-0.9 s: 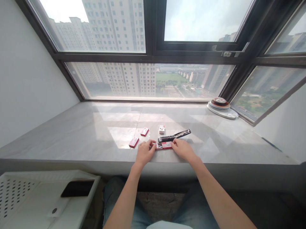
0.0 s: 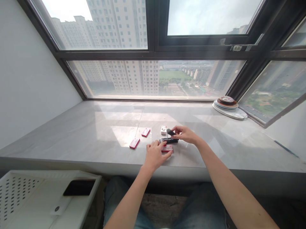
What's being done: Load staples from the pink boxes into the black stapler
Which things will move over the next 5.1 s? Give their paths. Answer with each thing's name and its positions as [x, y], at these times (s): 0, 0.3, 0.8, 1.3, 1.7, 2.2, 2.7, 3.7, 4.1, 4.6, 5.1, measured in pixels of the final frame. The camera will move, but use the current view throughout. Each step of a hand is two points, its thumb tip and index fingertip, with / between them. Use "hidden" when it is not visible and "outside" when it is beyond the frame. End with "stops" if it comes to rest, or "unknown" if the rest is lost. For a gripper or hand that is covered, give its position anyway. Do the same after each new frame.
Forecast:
black stapler: [170, 138] [169, 139] [171, 139] [174, 133] [155, 139] [133, 137] stops
pink staple box: [167, 148] [162, 151] [145, 143] hidden hidden hidden [127, 143] stops
small white patterned box: [164, 130] [164, 130] [164, 130] [164, 129] [149, 133] [140, 133] [130, 132] stops
left hand: [171, 151]/[167, 143] [164, 150]/[160, 148] [147, 143]/[144, 131] [168, 135]/[164, 127] [152, 143]/[152, 134] [128, 139]/[131, 133] [157, 145]/[159, 137] [161, 145]/[160, 136] stops
right hand: [174, 137]/[173, 133] [170, 141]/[170, 137] [174, 141]/[174, 137] [172, 130]/[174, 137] [157, 138]/[154, 138] [130, 137]/[130, 137] [170, 142]/[169, 135] [171, 147]/[173, 137] stops

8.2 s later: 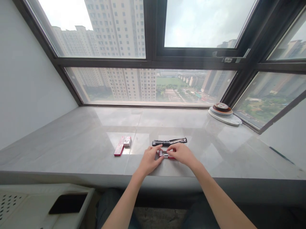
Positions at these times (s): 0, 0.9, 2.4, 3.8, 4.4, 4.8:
black stapler: [167, 142] [167, 142] [170, 149] [178, 147] [168, 151] [168, 151]
left hand: [163, 157]/[163, 146] [160, 152]/[162, 149] [160, 155]/[159, 149] [161, 163]/[175, 158] [163, 159]/[161, 144] [124, 153]/[121, 147]
right hand: [171, 152]/[170, 153] [172, 160]/[171, 155] [165, 152]/[165, 152] [177, 144]/[177, 145] [174, 149]/[173, 145] [172, 150]/[175, 144]

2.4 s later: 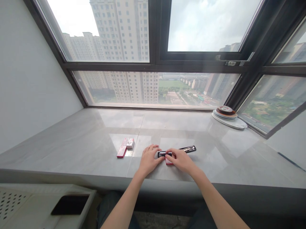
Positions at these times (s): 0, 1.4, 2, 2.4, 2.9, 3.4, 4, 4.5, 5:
black stapler: [173, 152] [182, 150] [172, 153] stops
pink staple box: [121, 152] [121, 152] [121, 152] [123, 154] [161, 156] [165, 157] [165, 157] hidden hidden
pink staple box: [125, 143] [125, 143] [125, 143] [125, 143] [125, 143] [133, 149] [145, 157] [167, 154] [167, 155]
left hand: [164, 157]/[162, 152] [164, 166]/[178, 161] [166, 162]/[165, 146] [127, 155]/[124, 148] [161, 164]/[162, 151] [137, 139]/[141, 134] [146, 162]/[146, 152] [170, 165]/[170, 149] [163, 162]/[159, 141]
right hand: [169, 155]/[168, 155] [181, 147]/[181, 147] [177, 152]/[176, 148] [175, 153]/[179, 147] [171, 156]/[174, 148] [171, 156]/[172, 152] [171, 155]/[172, 151] [173, 155]/[172, 152] [168, 165]/[170, 153]

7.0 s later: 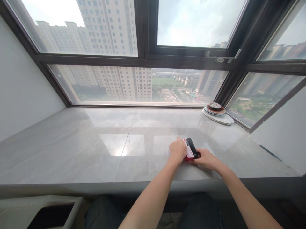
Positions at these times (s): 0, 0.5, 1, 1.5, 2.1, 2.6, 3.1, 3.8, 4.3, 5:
black stapler: [192, 148] [210, 146] stops
pink staple box: [189, 152] [207, 149] [205, 151] stops
small white patterned box: [185, 142] [191, 141] [199, 141] stops
left hand: [183, 141]/[181, 142] [202, 136]/[196, 138] [145, 156]/[148, 150] [149, 152]/[147, 143] unknown
right hand: [191, 161]/[189, 156] [210, 158]/[207, 150] [170, 162]/[168, 150] [159, 155]/[162, 144] unknown

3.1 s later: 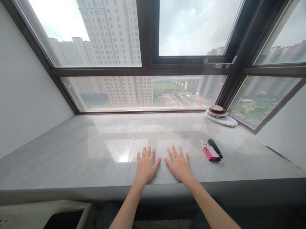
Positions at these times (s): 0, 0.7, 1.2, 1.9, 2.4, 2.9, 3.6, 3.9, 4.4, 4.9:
black stapler: [216, 149] [216, 149] [216, 149] [216, 149] [215, 148] [198, 152] [173, 157] stops
pink staple box: [211, 153] [211, 153] [211, 153] [211, 153] [211, 153] [183, 153] [146, 154] [127, 149] [122, 161] [120, 163]
small white patterned box: [204, 144] [204, 144] [204, 144] [204, 144] [204, 144] [184, 144] [153, 144] stops
left hand: [159, 159]/[155, 149] [160, 160]/[156, 149] [160, 161]/[157, 150] [160, 161]/[157, 150] [159, 161]/[156, 151] [158, 157]/[156, 150] [149, 153]/[144, 148] [132, 148]/[127, 146] [128, 161]/[122, 157] [154, 157]/[150, 151]

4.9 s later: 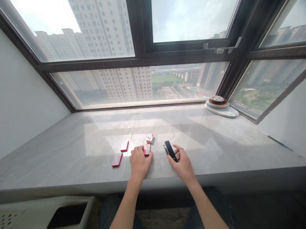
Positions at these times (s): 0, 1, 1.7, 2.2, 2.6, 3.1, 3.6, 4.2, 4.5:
black stapler: [171, 151] [166, 150] [166, 151] [165, 150] [170, 149] [166, 151] [166, 151] [156, 150] [157, 151]
pink staple box: [147, 149] [158, 162] [159, 161] [154, 162] [154, 162] [155, 162] [160, 163] [161, 163] [163, 164]
left hand: [150, 152]/[147, 146] [154, 167]/[155, 156] [153, 167]/[153, 159] [152, 167]/[153, 160] [152, 166]/[154, 158] [151, 166]/[151, 161] [155, 159]/[154, 165] [160, 161]/[157, 161] [163, 166]/[162, 162]
right hand: [171, 155]/[174, 145] [181, 140]/[175, 140] [166, 157]/[169, 164] [156, 152]/[156, 153] [150, 151]/[150, 151] [159, 162]/[160, 163] [170, 158]/[175, 164] [155, 151]/[158, 149] [156, 151]/[159, 149]

